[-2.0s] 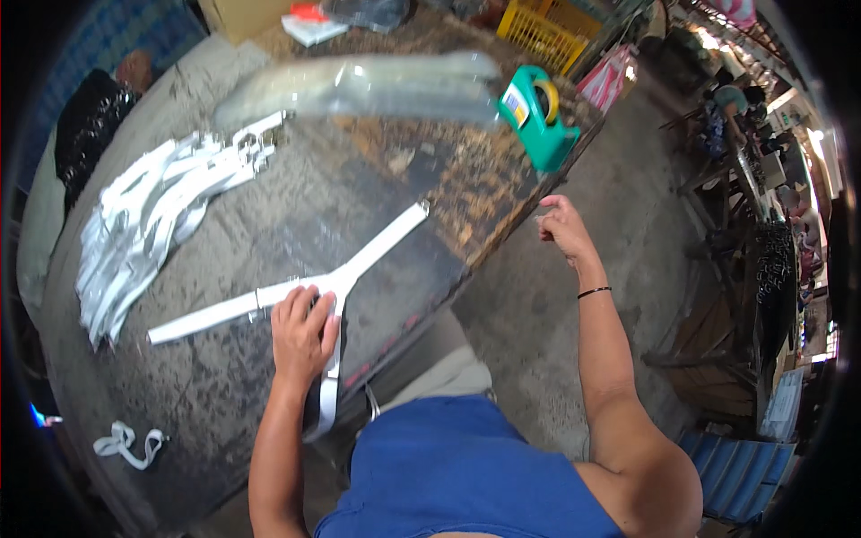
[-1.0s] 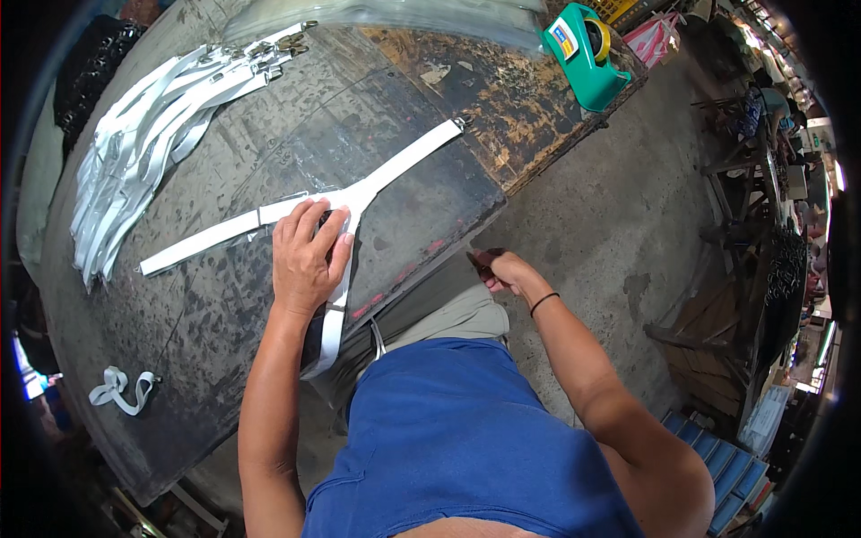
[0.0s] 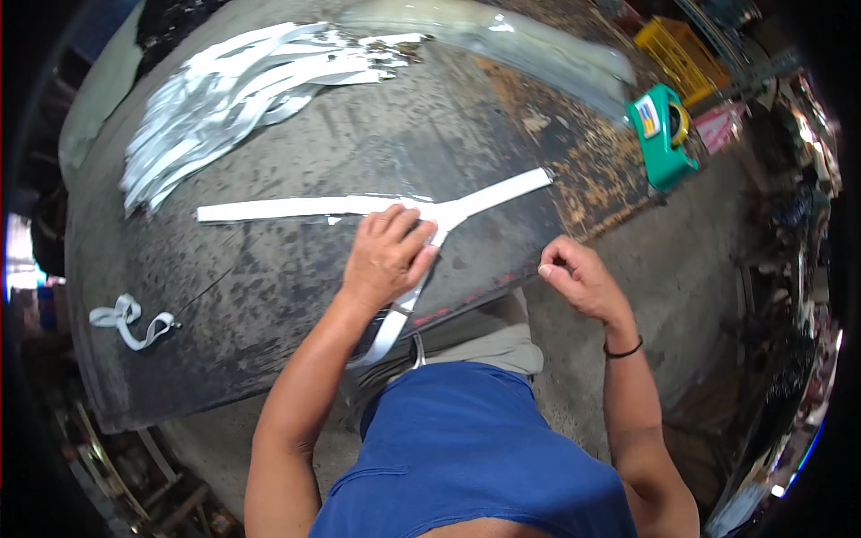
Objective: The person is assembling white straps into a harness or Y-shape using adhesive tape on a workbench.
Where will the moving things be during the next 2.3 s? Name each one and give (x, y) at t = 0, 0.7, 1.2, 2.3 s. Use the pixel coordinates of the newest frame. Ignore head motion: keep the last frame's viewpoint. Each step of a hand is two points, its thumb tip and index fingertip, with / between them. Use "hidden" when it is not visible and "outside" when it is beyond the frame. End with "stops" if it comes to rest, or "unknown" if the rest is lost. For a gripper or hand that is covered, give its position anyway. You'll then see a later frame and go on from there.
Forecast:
right hand: (541, 271)/(547, 268) (447, 218)/(442, 209) (447, 215)/(438, 208) (441, 199)/(457, 182)

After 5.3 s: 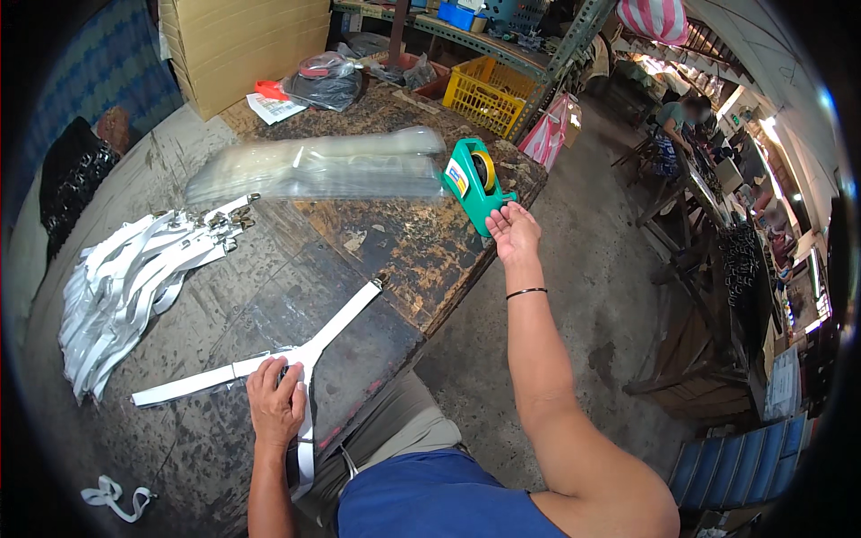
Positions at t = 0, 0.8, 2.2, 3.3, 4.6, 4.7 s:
left hand: (297, 388)/(297, 369) (302, 386)/(301, 368) (302, 385)/(300, 368) (312, 383)/(302, 357) (275, 394)/(264, 373) (276, 395)/(265, 374)
right hand: (511, 203)/(508, 203) (510, 194)/(510, 198) (509, 194)/(506, 200) (462, 404)/(466, 410) (321, 364)/(314, 337) (321, 364)/(315, 338)

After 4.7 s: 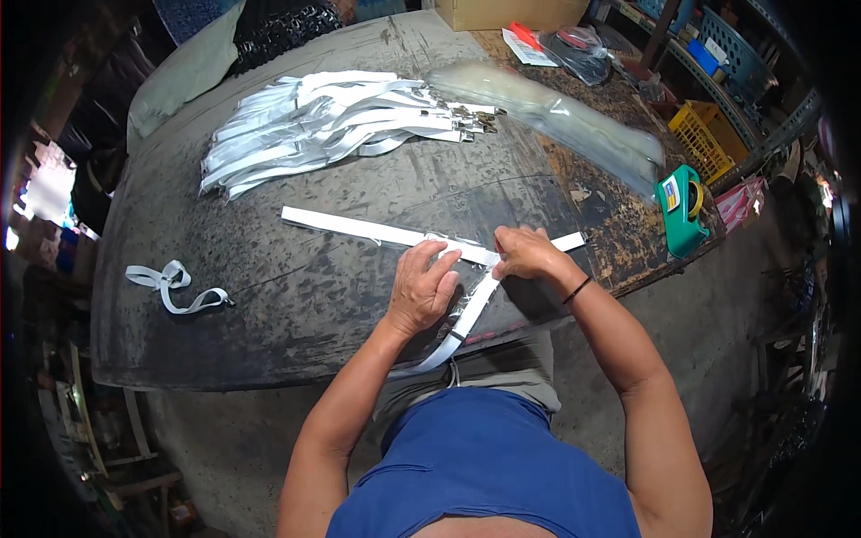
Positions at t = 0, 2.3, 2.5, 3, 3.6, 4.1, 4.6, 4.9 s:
white Y-shaped suspenders: (492, 261) (675, 139) (549, 192) (449, 275) (461, 274) stops
left hand: (452, 275)/(454, 252) (530, 370)/(558, 330) (408, 345)/(421, 316) (273, 334)/(275, 318) (443, 286)/(445, 274) (447, 286)/(448, 279) (398, 282)/(395, 252) (345, 280)/(336, 258)
right hand: (496, 276)/(503, 252) (750, 82)/(752, 66) (650, 118)/(646, 102) (486, 282)/(484, 269) (534, 270)/(534, 260) (498, 285)/(493, 266) (507, 280)/(490, 270) (511, 276)/(493, 268)

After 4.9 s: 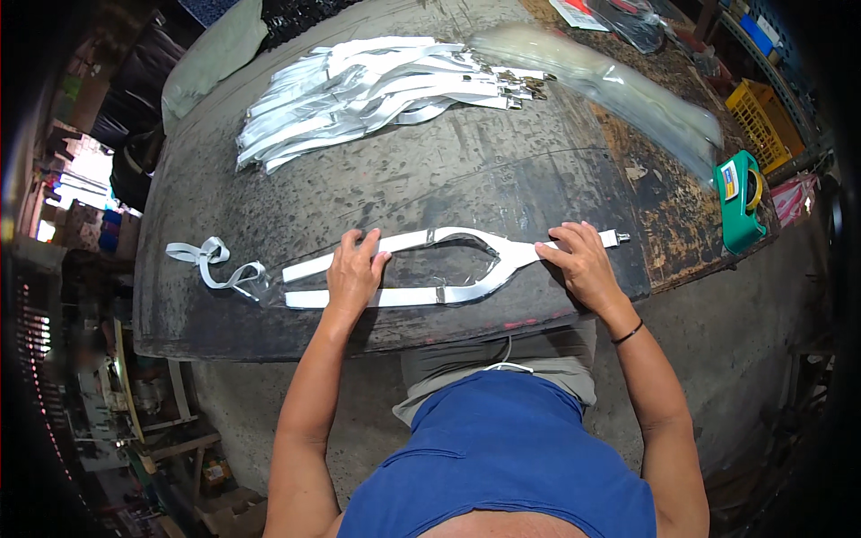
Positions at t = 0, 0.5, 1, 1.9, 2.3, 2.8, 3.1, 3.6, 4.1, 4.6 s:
white Y-shaped suspenders: (509, 254) (513, 251) (519, 247) (523, 242) (524, 240) (525, 240) (523, 240) (518, 240) (527, 238) (518, 237)
left hand: (385, 253)/(376, 231) (437, 264)/(435, 245) (466, 239)/(469, 220) (506, 247)/(509, 243) (505, 247)/(510, 241) (510, 242)/(510, 238) (510, 239)/(511, 234) (510, 241)/(511, 234) (513, 243)/(509, 241) (504, 233)/(504, 230)
right hand: (558, 257)/(541, 248) (558, 257)/(542, 247) (565, 259)/(550, 246) (547, 261)/(535, 247) (548, 261)/(533, 247) (547, 261)/(532, 248) (537, 254)/(532, 244) (526, 252)/(529, 250) stops

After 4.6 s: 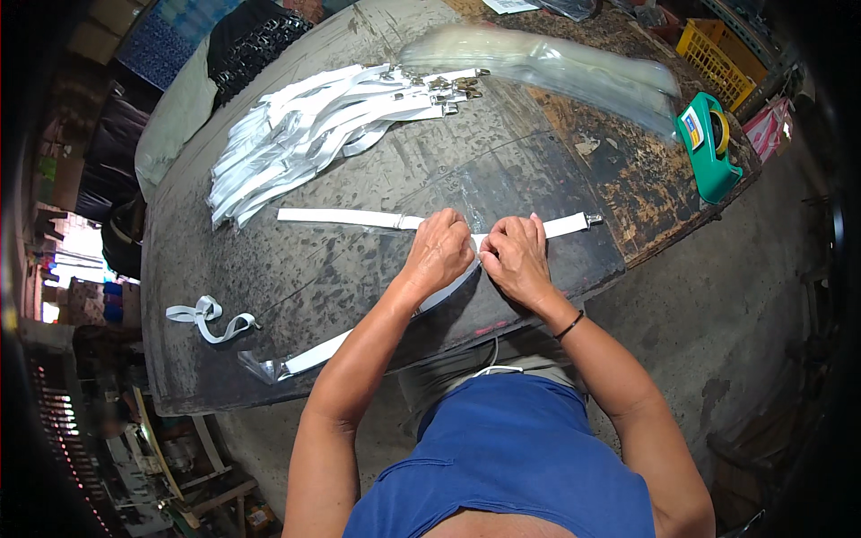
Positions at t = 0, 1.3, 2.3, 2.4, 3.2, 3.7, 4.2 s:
left hand: (463, 241)/(462, 238) (474, 247)/(472, 242) (472, 246)/(468, 241) (473, 246)/(469, 242) (470, 281)/(473, 252) (474, 282)/(474, 253) (478, 278)/(476, 252)
right hand: (486, 254)/(489, 251) (493, 250)/(487, 236) (508, 257)/(487, 248) (509, 258)/(487, 249) (508, 263)/(487, 252) (507, 263)/(488, 251) (623, 229)/(622, 218)

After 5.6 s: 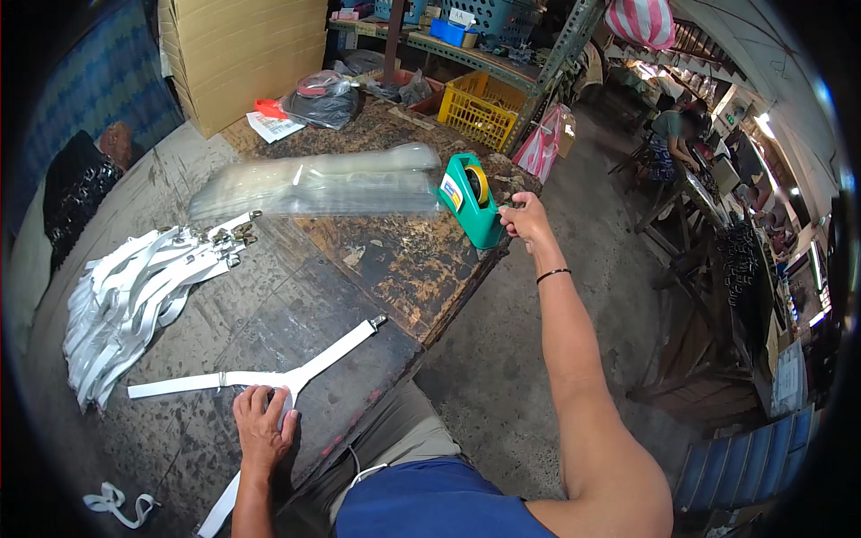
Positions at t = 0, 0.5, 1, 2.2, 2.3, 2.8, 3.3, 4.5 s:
right hand: (500, 208)/(507, 204) (506, 210)/(510, 208) (515, 214)/(522, 197) (426, 408)/(431, 404) (428, 409)/(433, 404) (427, 394)/(437, 405) (425, 401)/(433, 410) (299, 377)/(303, 366)

